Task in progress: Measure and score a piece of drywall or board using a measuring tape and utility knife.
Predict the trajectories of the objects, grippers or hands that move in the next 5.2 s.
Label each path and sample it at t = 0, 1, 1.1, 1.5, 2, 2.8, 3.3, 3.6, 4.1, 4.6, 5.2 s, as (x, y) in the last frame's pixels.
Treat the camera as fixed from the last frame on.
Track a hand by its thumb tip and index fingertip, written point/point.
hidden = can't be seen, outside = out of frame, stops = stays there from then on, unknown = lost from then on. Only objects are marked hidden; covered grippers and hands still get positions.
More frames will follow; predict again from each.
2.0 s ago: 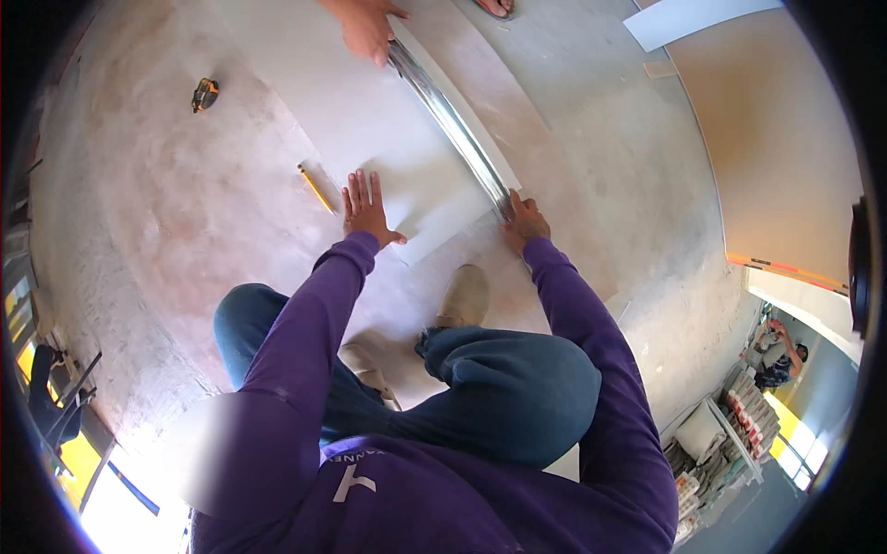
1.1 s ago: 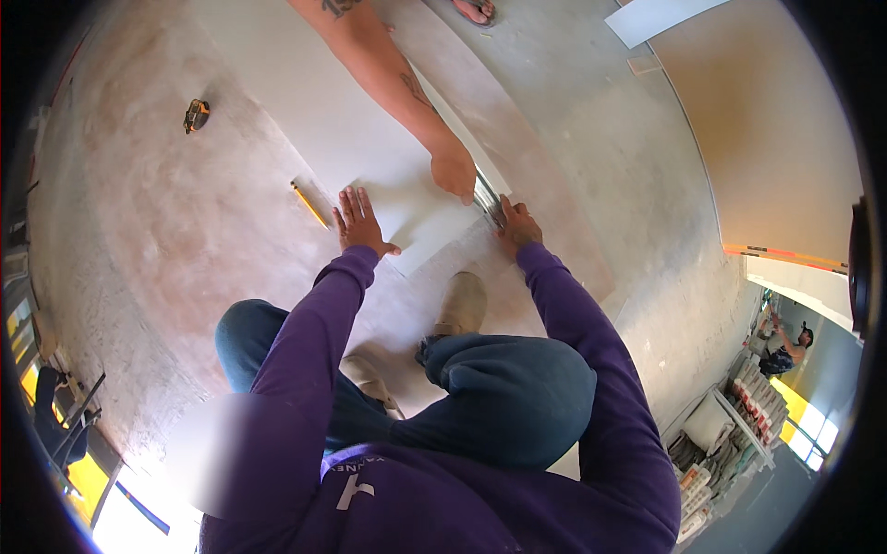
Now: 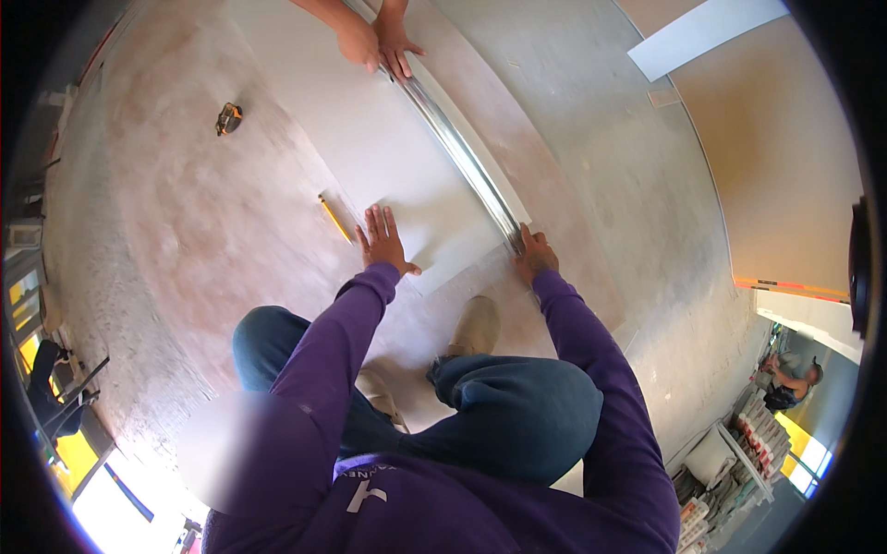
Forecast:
long metal channel straightedge: (419, 97) (408, 85) (410, 86) (407, 85) (406, 88) (408, 85) (408, 86) (406, 87) (434, 118) (436, 120) (416, 96)

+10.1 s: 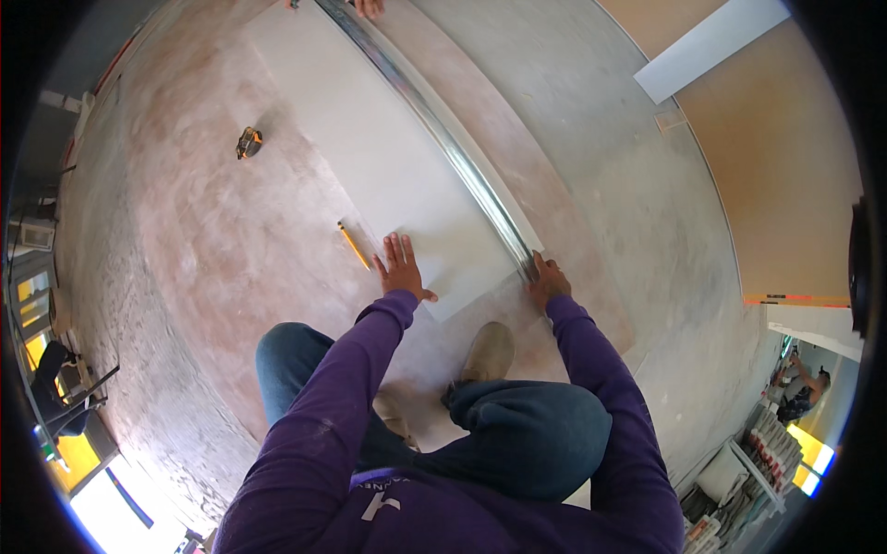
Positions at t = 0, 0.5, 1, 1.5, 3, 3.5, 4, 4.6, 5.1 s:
long metal channel straightedge: (430, 119) (467, 145) (530, 177) (387, 75) stops
right hand: (531, 286)/(537, 252) (530, 285)/(536, 252) (554, 270)/(560, 247) (520, 325)/(526, 307) (464, 480)/(479, 434) (465, 484)/(481, 435) (459, 490)/(473, 442) (459, 489)/(474, 440) unknown

